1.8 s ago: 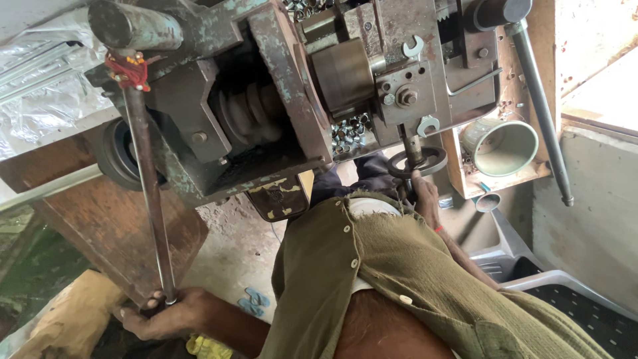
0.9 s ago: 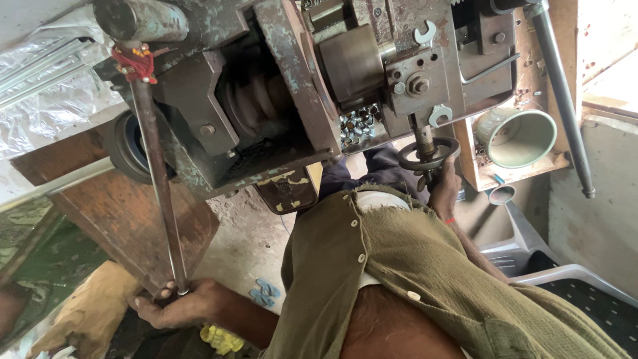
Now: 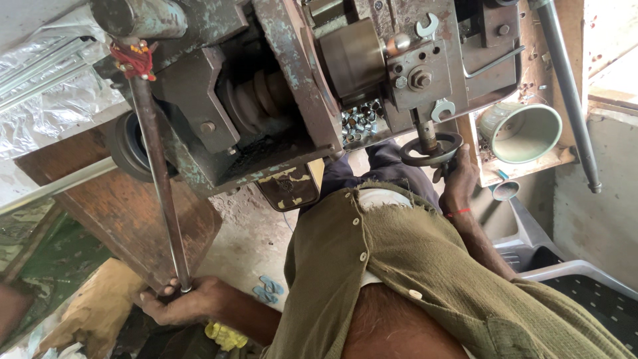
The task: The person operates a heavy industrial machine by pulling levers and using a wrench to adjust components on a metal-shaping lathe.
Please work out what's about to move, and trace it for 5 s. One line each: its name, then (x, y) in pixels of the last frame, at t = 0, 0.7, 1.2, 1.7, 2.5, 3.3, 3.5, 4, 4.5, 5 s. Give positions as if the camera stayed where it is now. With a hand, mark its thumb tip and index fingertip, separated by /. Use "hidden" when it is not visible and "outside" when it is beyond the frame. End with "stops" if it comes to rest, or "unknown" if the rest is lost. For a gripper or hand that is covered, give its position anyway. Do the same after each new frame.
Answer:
left hand: (144, 302)/(139, 291) (137, 304)/(138, 291) (187, 277)/(162, 295) (135, 307)/(145, 298) (139, 304)/(128, 290) (142, 304)/(133, 297) (139, 303)/(131, 293) (144, 308)/(142, 294) (145, 308)/(137, 294) (138, 305)/(129, 294)
right hand: (469, 145)/(443, 148) (434, 168)/(426, 172) (424, 155)/(430, 150) (442, 161)/(434, 160) (451, 156)/(426, 160) (461, 149)/(440, 156) (411, 163)/(411, 171) (410, 167)/(410, 171) (408, 166)/(408, 160) (410, 169)/(408, 169)

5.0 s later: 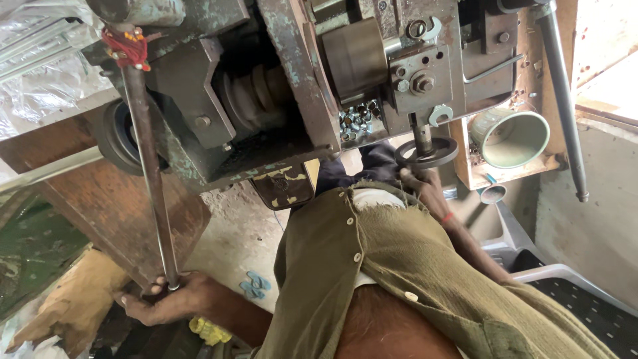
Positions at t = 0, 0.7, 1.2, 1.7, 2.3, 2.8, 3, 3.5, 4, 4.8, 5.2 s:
long steel lever with ball end: (152, 170) (148, 172) (150, 176) (151, 169) (162, 168) (174, 169) (187, 168) (182, 175) (165, 170) (180, 170) (193, 176)
black handwheel: (426, 154) (427, 152) (427, 153) (423, 152) (414, 149) (413, 145) (416, 150) (416, 152) (420, 143) stops
grey lever with cylindrical hub: (563, 103) (563, 103) (563, 103) (563, 103) (563, 103) (563, 103) (563, 103) (563, 103) (544, 111) outside outside
left hand: (125, 304)/(115, 292) (128, 305)/(114, 294) (130, 306)/(120, 294) (148, 293)/(127, 289) (170, 287)/(156, 277) (179, 275)/(177, 267) (193, 273)/(197, 265) (210, 278)/(195, 267) (206, 278)/(185, 265) (228, 263)/(206, 253) (233, 253)/(208, 247)
right hand: (406, 172)/(404, 172) (460, 154)/(435, 155) (411, 166)/(409, 175) (407, 171)/(402, 169) (422, 155)/(415, 155) (417, 159)/(414, 154) (406, 175)/(399, 175) (408, 188)/(429, 177) (527, 154)/(560, 159) outside outside

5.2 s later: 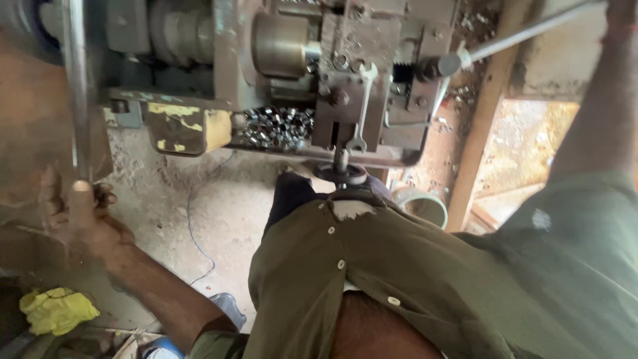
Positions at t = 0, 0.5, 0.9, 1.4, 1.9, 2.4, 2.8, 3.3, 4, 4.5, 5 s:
long steel lever with ball end: (78, 85) (73, 77) (89, 58) (98, 85) stops
grey lever with cylindrical hub: (538, 28) (326, 13) stops
double open-ended wrench: (364, 108) (364, 108) (373, 98) (382, 119) (309, 123) (298, 118) (291, 106) (302, 91) (316, 122) (311, 118) (355, 115)
left hand: (84, 185)/(55, 170) (78, 180)/(45, 167) (75, 180)/(65, 174) (223, 134)/(221, 122) (296, 93)/(300, 78) (301, 83)/(302, 76) (300, 73)/(298, 67) (307, 72)/(303, 70) (311, 72)/(305, 78) (296, 77)/(297, 82) (275, 88)/(272, 74)
right hand: (579, 30)/(577, 29) (391, 121)/(403, 118) (357, 122)/(384, 109) (363, 152)/(357, 138) (294, 140)/(290, 145) (274, 139)/(269, 132) (258, 122)/(252, 111) (282, 104)/(255, 91) (317, 110)/(305, 145) (300, 130)/(294, 141) (341, 138)/(331, 138)

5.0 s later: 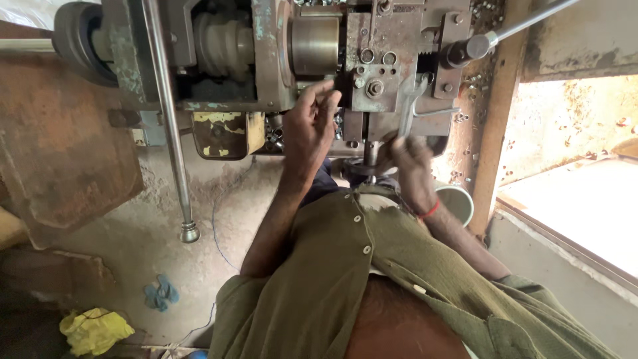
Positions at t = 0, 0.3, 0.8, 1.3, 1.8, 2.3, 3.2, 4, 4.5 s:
grey lever with cylindrical hub: (558, 7) (558, 7) (558, 7) (604, 8) outside (492, 7) stops
double open-ended wrench: (408, 120) (405, 105) stops
L-shaped hex key: (434, 113) (434, 113) (434, 113) (434, 113) (434, 113) (451, 114) (414, 122) (397, 69) (402, 76)
left hand: (339, 99)/(334, 86) (371, 94)/(357, 83) (375, 80)/(366, 87) (361, 143)/(353, 147) (356, 160)/(349, 159) (372, 127)/(361, 104) (351, 142)/(347, 121) (357, 130)/(351, 118) (376, 117)/(366, 76)
right hand: (396, 142)/(385, 143) (400, 116)/(399, 112) (479, 105)/(487, 94) outside outside (453, 118)/(452, 110) (428, 125)/(424, 124) (395, 66)/(395, 61) (390, 77)/(394, 66)

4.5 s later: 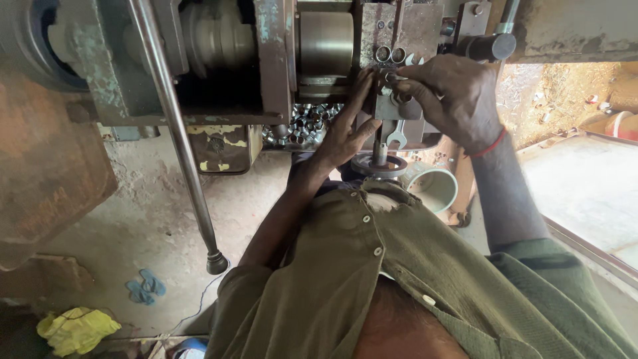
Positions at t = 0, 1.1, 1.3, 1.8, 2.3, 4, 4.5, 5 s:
L-shaped hex key: (409, 77) (424, 79) (424, 79) (425, 74) (416, 74) hidden hidden hidden
left hand: (379, 119)/(368, 74) (377, 119)/(370, 63) (377, 119)/(368, 62) (374, 118)/(367, 59) (375, 119)/(366, 61) stops
right hand: (401, 85)/(405, 73) (543, 134)/(517, 95) (539, 115)/(500, 83) (531, 100)/(523, 72) (532, 41)/(474, 47) unknown

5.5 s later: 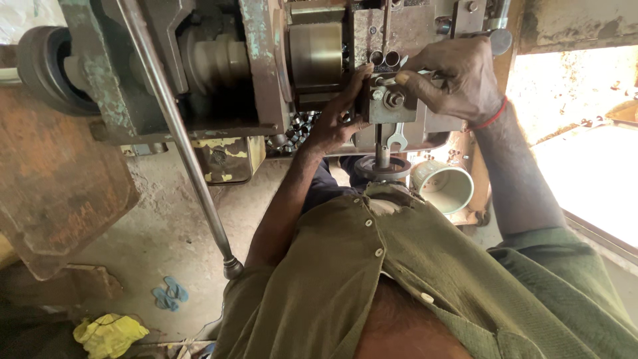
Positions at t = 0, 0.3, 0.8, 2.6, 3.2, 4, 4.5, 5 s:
L-shaped hex key: (419, 74) (403, 80) (399, 84) hidden hidden hidden (439, 86) (438, 99)
left hand: (377, 121)/(367, 66) (377, 121)/(367, 65) (376, 123)/(366, 66) (295, 285)/(279, 271) (376, 177)/(366, 151) (383, 72)/(384, 57) (374, 72)/(372, 60) (357, 92)/(349, 71)

